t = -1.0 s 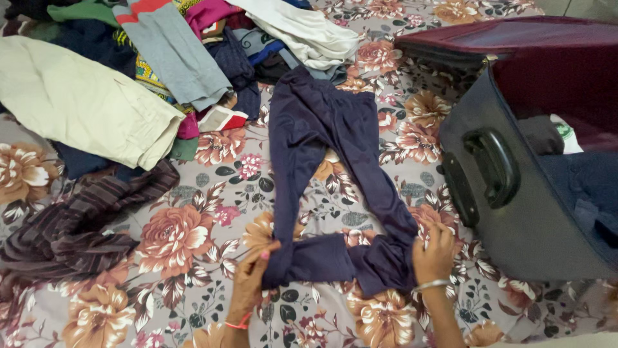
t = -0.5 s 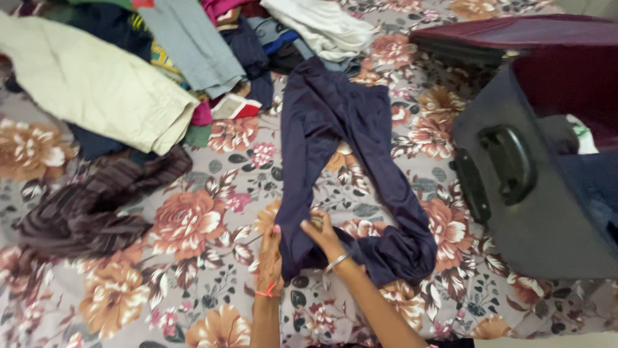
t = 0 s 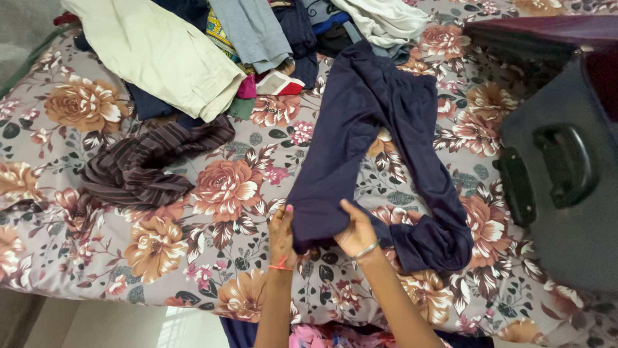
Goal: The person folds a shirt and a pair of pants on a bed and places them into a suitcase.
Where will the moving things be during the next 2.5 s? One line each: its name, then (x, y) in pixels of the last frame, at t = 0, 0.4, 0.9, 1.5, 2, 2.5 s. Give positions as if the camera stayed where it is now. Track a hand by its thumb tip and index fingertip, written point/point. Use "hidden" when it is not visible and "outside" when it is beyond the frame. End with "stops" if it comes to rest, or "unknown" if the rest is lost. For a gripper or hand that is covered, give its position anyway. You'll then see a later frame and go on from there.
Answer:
left hand: (289, 204)/(294, 204) (277, 219)/(285, 219) (288, 223)/(279, 214) (407, 241)/(396, 220) (384, 209)/(389, 213) (393, 208)/(384, 204)
right hand: (344, 204)/(334, 200) (321, 242)/(320, 220) (373, 245)/(383, 225) (432, 232)/(437, 221) (413, 212)/(407, 210) (404, 212)/(410, 208)

